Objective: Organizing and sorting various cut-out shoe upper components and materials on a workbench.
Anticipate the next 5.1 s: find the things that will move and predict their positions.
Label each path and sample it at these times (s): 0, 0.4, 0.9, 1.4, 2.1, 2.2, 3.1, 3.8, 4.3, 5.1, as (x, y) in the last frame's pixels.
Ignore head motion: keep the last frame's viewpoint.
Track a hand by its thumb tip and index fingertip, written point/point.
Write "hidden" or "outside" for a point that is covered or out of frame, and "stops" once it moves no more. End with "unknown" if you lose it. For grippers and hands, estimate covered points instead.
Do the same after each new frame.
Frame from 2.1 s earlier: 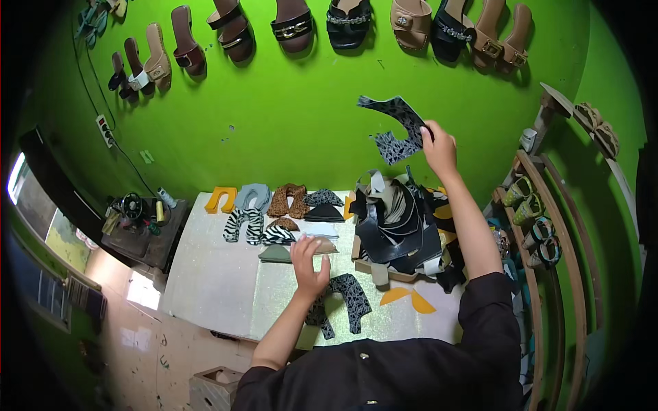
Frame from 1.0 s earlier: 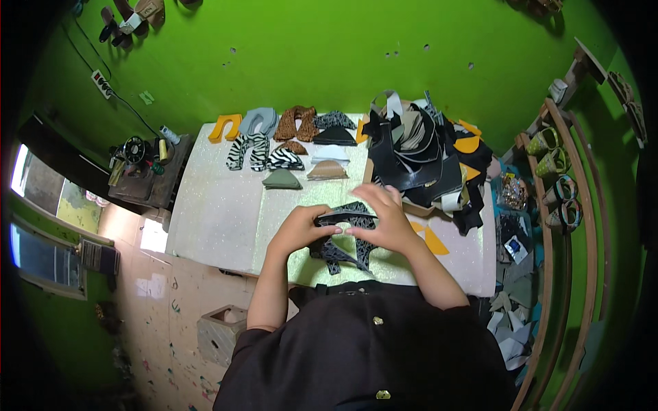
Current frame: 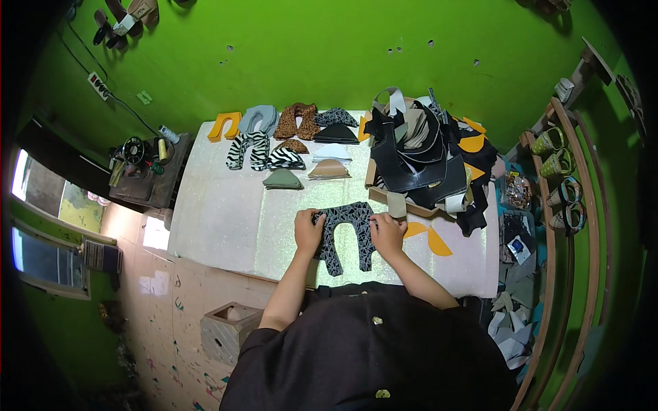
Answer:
grey leopard-print U-shaped piece: hidden hidden hidden (436, 104) (337, 204) (338, 209) (344, 215) (353, 216) (353, 216) hidden
left hand: (323, 219)/(316, 212) (342, 224)/(338, 207) (341, 225)/(337, 211) (325, 209)/(323, 197) (337, 202)/(315, 174) (329, 212)/(318, 199) (321, 227)/(311, 217) (344, 229)/(337, 212) (337, 226)/(336, 213) (326, 237)/(315, 237)
right hand: (373, 225)/(373, 219) (359, 237)/(360, 219) (433, 130)/(435, 112) (445, 107)/(441, 98) (364, 222)/(351, 216) (363, 220)/(350, 206) (374, 226)/(375, 214) (360, 248)/(357, 232) (357, 242)/(360, 224) (366, 237)/(379, 226)

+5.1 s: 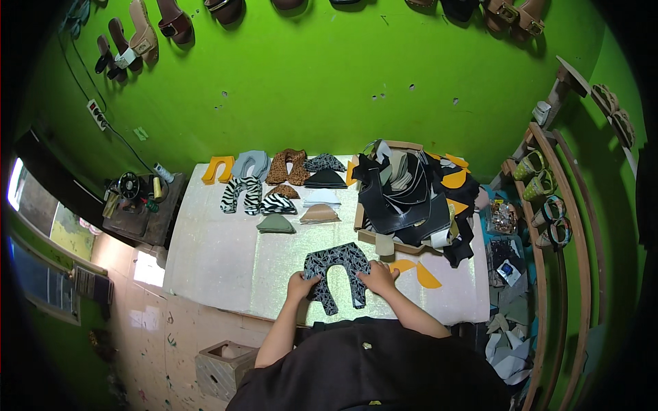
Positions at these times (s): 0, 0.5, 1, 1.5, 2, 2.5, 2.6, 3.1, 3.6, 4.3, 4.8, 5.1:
stack of grey leopard-print U-shaped pieces: (336, 258) (336, 261) (319, 261) (241, 244) (201, 202) (216, 193) (215, 194) (208, 191) stops
left hand: (319, 278)/(308, 278) (322, 279)/(309, 276) (306, 280)/(295, 274) (232, 259)/(226, 252) (194, 215)/(189, 210) (214, 205)/(210, 200) (213, 206)/(209, 202) (207, 207)/(201, 199) (230, 224)/(232, 211) (298, 235)/(295, 224) (312, 258)/(312, 250) (298, 263)/(297, 254)
right hand: (357, 276)/(370, 265) (357, 280)/(368, 269) (343, 283)/(355, 269) (270, 266)/(280, 258) (218, 221)/(230, 205) (224, 211)/(233, 199) (221, 214)/(230, 199) (217, 222)/(219, 206) (279, 260)/(283, 253) (340, 235)/(342, 227) (364, 158)/(367, 151) (371, 149)/(372, 148)

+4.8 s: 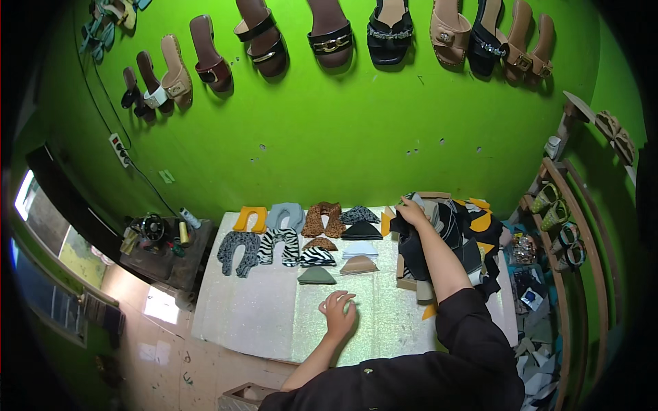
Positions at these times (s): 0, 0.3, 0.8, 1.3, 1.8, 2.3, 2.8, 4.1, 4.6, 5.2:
zebra-print U-shaped piece: (407, 198) (404, 193) (395, 306) (376, 304) (382, 313) (388, 307) stops
bunch of large black leather cut-outs: (424, 257) (424, 257) (424, 257) (424, 257) (424, 257) (424, 257) (436, 255) stops
left hand: (354, 305)/(354, 298) (341, 311)/(340, 302) (388, 307)/(386, 300) (353, 306)/(349, 303) (374, 328)/(374, 311) (377, 322)/(379, 306) unknown
right hand: (396, 207)/(397, 201) (406, 201)/(406, 200) (395, 304)/(397, 283) (389, 314)/(391, 309) (387, 329)/(387, 315) (379, 328)/(387, 310) (417, 276)/(416, 253) (428, 275)/(420, 267) (429, 277)/(435, 263) (438, 268)/(448, 254)

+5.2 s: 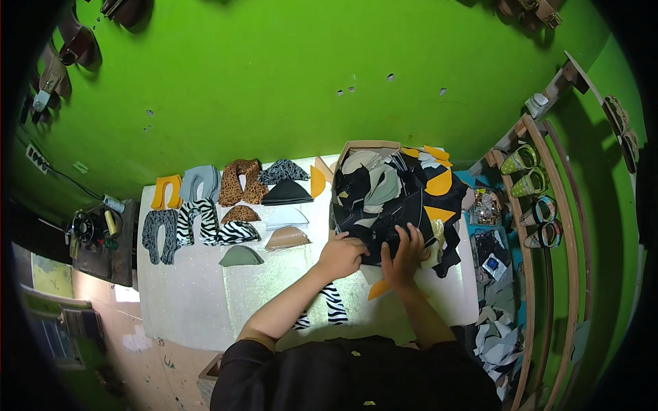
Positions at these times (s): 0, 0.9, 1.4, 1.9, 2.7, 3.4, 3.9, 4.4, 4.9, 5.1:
zebra-print U-shaped piece: (331, 298) (331, 298) (331, 298) (316, 289) (244, 305) (201, 209) (203, 207) (195, 211) stops
left hand: (357, 258)/(365, 254) (365, 248)/(362, 223) (336, 256)/(332, 236) (304, 302)/(297, 295) (249, 300)/(239, 280) (187, 232)/(199, 237) (194, 239)/(192, 234) (263, 254)/(260, 243) (365, 245)/(364, 218) (372, 239)/(371, 217)
right hand: (385, 244)/(398, 227) (372, 241)/(366, 227) (388, 266)/(386, 261) (333, 298)/(345, 281) (258, 295)/(257, 290) (218, 207)/(218, 188) (217, 208)/(227, 187) (322, 195)/(324, 180) (388, 207)/(393, 186) (390, 198)/(392, 186)

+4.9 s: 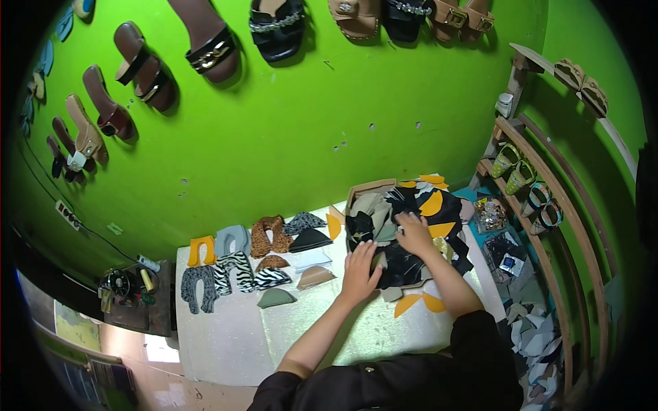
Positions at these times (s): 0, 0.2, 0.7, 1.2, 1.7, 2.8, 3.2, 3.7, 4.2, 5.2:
bunch of black half-moon pieces: hidden hidden hidden hidden (356, 226) (320, 328) (331, 329) (333, 333) (298, 253) (308, 238)
left hand: (381, 267)/(376, 245) (388, 264)/(384, 245) (387, 269)/(384, 256) (387, 268)/(387, 254) (348, 260)/(336, 244) (312, 335)/(311, 322) (320, 335)/(321, 326) (320, 336)/(321, 328) (286, 268)/(272, 252) (296, 245)/(296, 243)
right hand: (398, 235)/(399, 216) (396, 226)/(397, 216) (392, 192)/(398, 186) (410, 192)/(409, 185) (389, 215)/(388, 205) (339, 329)/(334, 322) (345, 333)/(342, 323) (347, 336)/(346, 328) (321, 259)/(325, 247) (322, 237)/(324, 229)

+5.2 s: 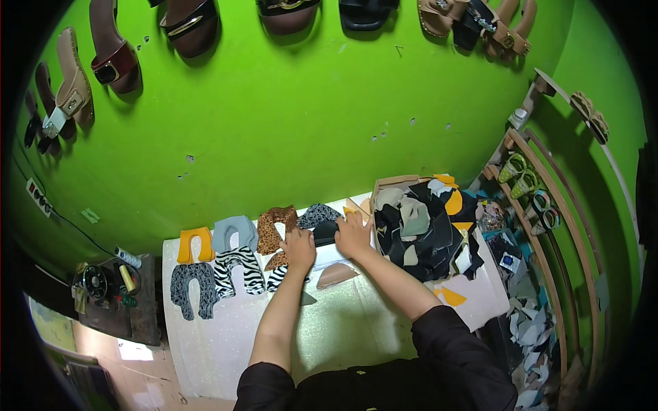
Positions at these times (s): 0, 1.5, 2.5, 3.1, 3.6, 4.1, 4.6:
black half-moon piece with white backing: hidden (393, 257) (356, 330) (339, 335) (342, 338) (313, 346) (308, 356)
black half-moon piece with white backing: hidden hidden hidden hidden hidden (381, 326) (336, 338)
white-backed half-moon pieces: hidden (424, 256) (363, 341) (359, 345) (351, 369) stops
left hand: (311, 239)/(310, 237) (361, 279)/(355, 262) (354, 340)/(343, 332) (329, 333)/(329, 331) (324, 332)/(327, 327) (304, 338)/(303, 335) (346, 359)/(339, 343)
right hand: (342, 232)/(343, 223) (414, 243)/(407, 243) (374, 327)/(379, 304) (357, 328)/(373, 306) (353, 334)/(348, 334) (385, 315)/(383, 310) (346, 329)/(336, 328)

